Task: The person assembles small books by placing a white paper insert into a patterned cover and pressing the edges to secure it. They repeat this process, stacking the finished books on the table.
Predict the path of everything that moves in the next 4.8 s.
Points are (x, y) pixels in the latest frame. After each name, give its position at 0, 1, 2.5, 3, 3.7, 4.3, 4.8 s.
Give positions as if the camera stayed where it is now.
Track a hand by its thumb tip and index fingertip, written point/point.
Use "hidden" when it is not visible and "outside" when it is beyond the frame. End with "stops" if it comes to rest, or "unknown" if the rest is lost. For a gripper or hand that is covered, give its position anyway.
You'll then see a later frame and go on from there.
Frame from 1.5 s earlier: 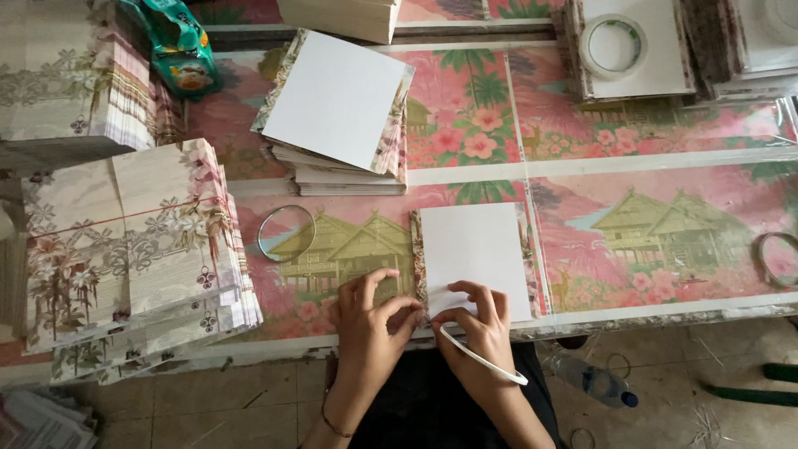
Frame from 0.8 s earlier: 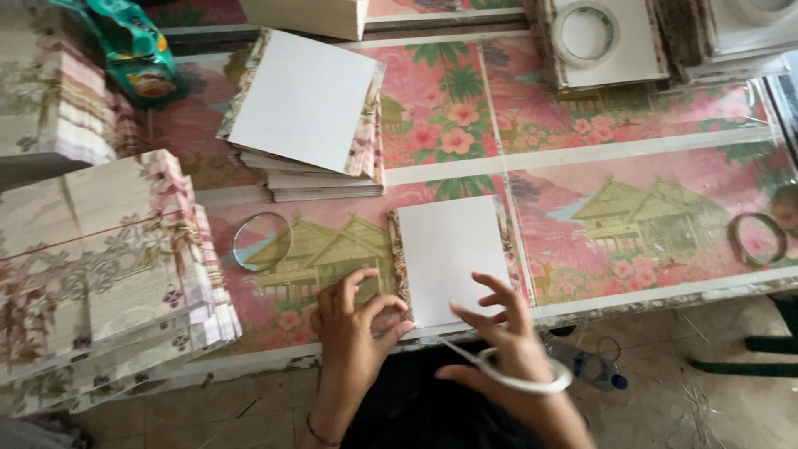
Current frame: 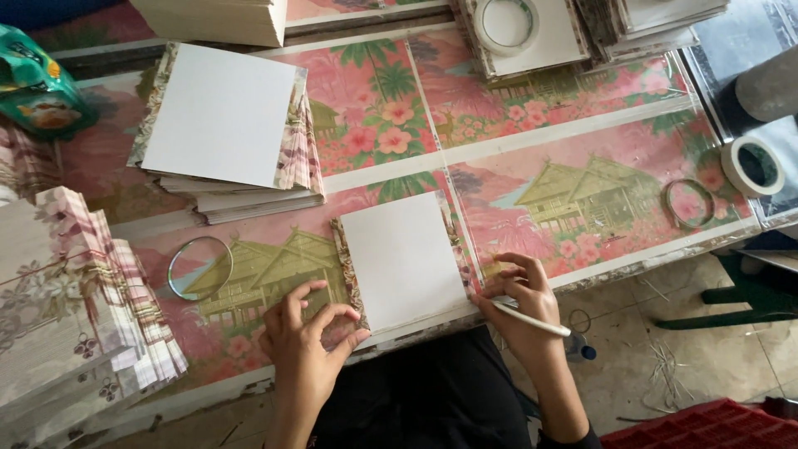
white card with floral edges: (401, 263) (412, 240) (418, 230) (430, 243) (429, 243) stops
thin white tape roll: (530, 319) (478, 365) (529, 283) (462, 352) (478, 333) (568, 271) (551, 287)
left hand: (368, 336)/(354, 325) (401, 322)/(387, 304) (386, 299)/(364, 277) (406, 297)/(397, 292) (414, 321)/(397, 289) (414, 322)/(399, 292) (395, 301)/(378, 272)
right hand: (474, 296)/(484, 299) (422, 332)/(423, 324) (488, 265)/(494, 264) (402, 337)/(406, 294) (424, 312)/(432, 309) (511, 259)/(518, 257) (504, 270)/(508, 269)

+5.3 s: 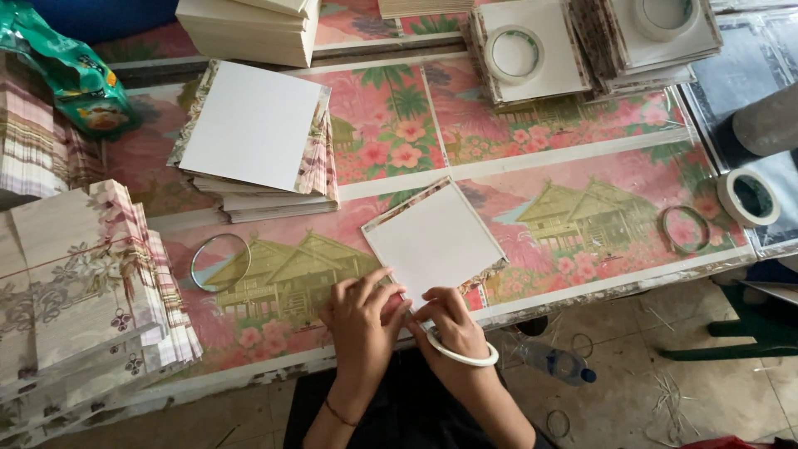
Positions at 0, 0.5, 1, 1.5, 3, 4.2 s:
white card with floral edges: (435, 244) (433, 246) (433, 245) (434, 246) (416, 243) (588, 153)
white card with floral edges: (252, 126) (252, 126) (252, 126) (252, 126) (252, 126) (398, 257)
thin white tape roll: (461, 347) (491, 350) (492, 326) (564, 278) (552, 368) (541, 339)
left hand: (410, 302)/(403, 293) (418, 320)/(403, 291) (421, 321)/(404, 294) (425, 321)/(402, 294) (471, 287)/(444, 241) (439, 307)/(436, 285)
right hand: (412, 324)/(416, 317) (440, 318)/(440, 316) (434, 308)/(436, 301) (511, 260)/(517, 261) (512, 320)/(513, 319) (501, 304)/(490, 293)

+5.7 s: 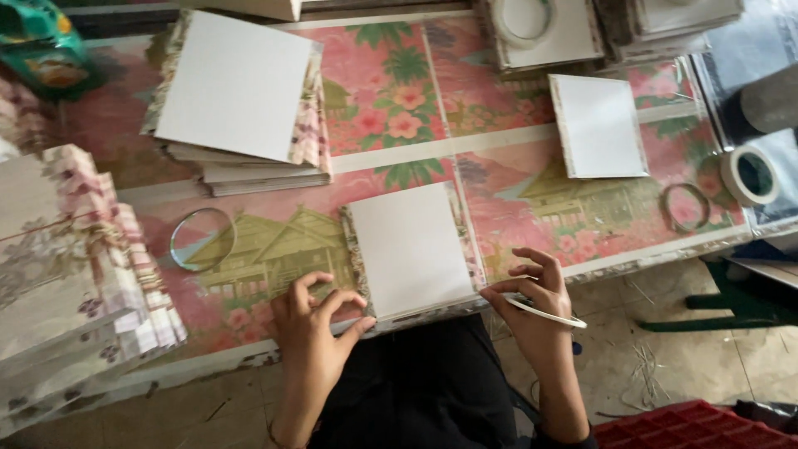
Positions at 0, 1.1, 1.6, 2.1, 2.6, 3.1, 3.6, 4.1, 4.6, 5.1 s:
white card with floral edges: (410, 253) (420, 232) (419, 232) (418, 232) (421, 230) (433, 239) (432, 243) (432, 243) (430, 243) (428, 232)
thin white tape roll: (544, 312) (473, 351) (481, 319) (544, 269) (542, 265) (445, 337) (472, 346) (467, 333) (563, 292) (503, 321)
left hand: (371, 324)/(359, 311) (397, 305)/(396, 292) (407, 312)/(397, 291) (412, 311)/(398, 293) (407, 306)/(387, 282) (399, 292)/(392, 285) (402, 313)/(394, 287) (405, 315)/(396, 286) (404, 317)/(393, 289) (368, 267)/(348, 243)
right hand: (486, 290)/(492, 289) (412, 341)/(413, 304) (427, 299)/(431, 297) (485, 255)/(493, 250) (496, 246)/(501, 242) (401, 309)/(402, 303) (422, 316)/(426, 315) (418, 307)/(423, 305) (509, 269)/(518, 268) (456, 303)/(466, 303)

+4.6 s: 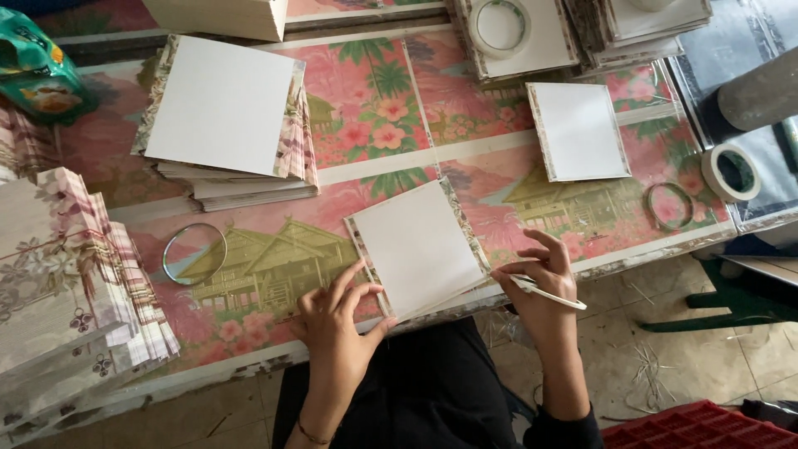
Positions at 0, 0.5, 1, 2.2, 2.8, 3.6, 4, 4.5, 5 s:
white card with floral edges: (416, 249) (415, 238) (407, 232) (407, 231) (379, 236) (382, 236) (428, 294) (603, 119) (578, 116)
thin white tape roll: (547, 293) (490, 324) (455, 344) (531, 261) (481, 309) (523, 348) (532, 347) (649, 251) (555, 304)
left hand: (394, 323)/(382, 296) (357, 275)/(336, 252) (387, 305)/(377, 289) (393, 306)/(375, 286) (361, 293)/(337, 271) (435, 290)/(412, 258) (469, 391)/(472, 320) (236, 194)/(242, 144) (232, 192)/(251, 130)
right hand: (495, 272)/(503, 271) (445, 308)/(455, 308) (405, 319)/(400, 302) (481, 245)/(487, 244) (442, 283)/(445, 285) (471, 312)/(474, 316) (482, 327)/(499, 309) (619, 203)/(654, 198) (514, 276)/(520, 261)

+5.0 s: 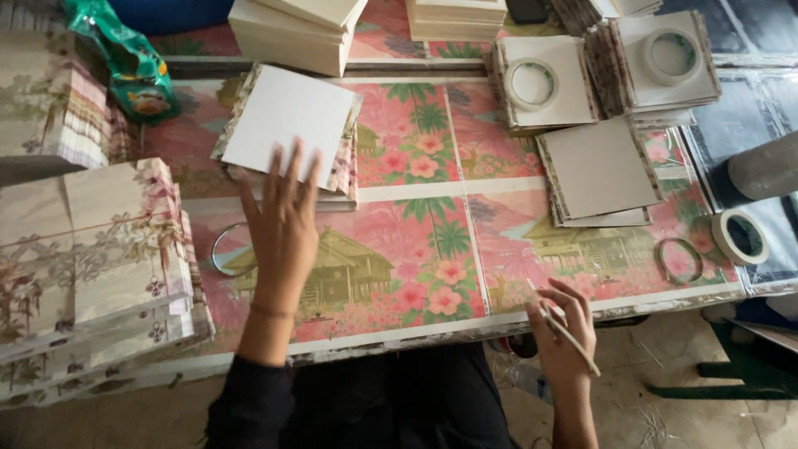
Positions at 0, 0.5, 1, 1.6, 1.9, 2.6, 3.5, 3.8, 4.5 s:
white card with floral edges: (289, 126) (389, 247) (421, 275) (421, 273) (419, 273) (428, 271) (422, 258) stops
thin white tape roll: (569, 338) (548, 356) (462, 358) (433, 348) (499, 349) (510, 358) (469, 347) (471, 340) (535, 289)
left hand: (288, 202)/(319, 150) (412, 296)/(416, 279) (373, 314)/(369, 312) (376, 332)/(370, 318) (377, 331)/(367, 319) (366, 308)/(360, 290) (404, 332)/(395, 309) (412, 328)/(395, 311) (413, 330)/(396, 313)
right hand: (531, 308)/(538, 294) (515, 314)/(513, 305) (412, 332)/(412, 329) (389, 327)/(393, 327) (447, 324)/(455, 323) (467, 329)/(474, 330) (424, 320)/(427, 317) (426, 315)/(424, 311) (489, 273)/(495, 272)

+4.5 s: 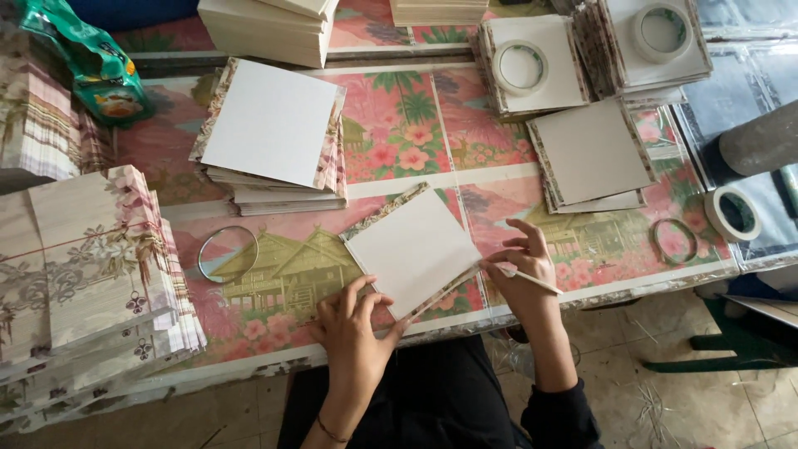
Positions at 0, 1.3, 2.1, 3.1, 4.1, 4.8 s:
thin white tape roll: (530, 278) (474, 343) (528, 284) (482, 341) (469, 353) (487, 305)
left hand: (408, 326)/(390, 311) (402, 325)/(389, 299) (402, 325)/(390, 301) (389, 306)/(374, 278) (393, 318)/(384, 290) (395, 319)/(385, 295)
right hand: (483, 264)/(488, 262) (422, 319)/(427, 317) (471, 281)/(479, 274) (442, 335)/(443, 332) (416, 322)/(418, 319) (436, 295)/(440, 288)

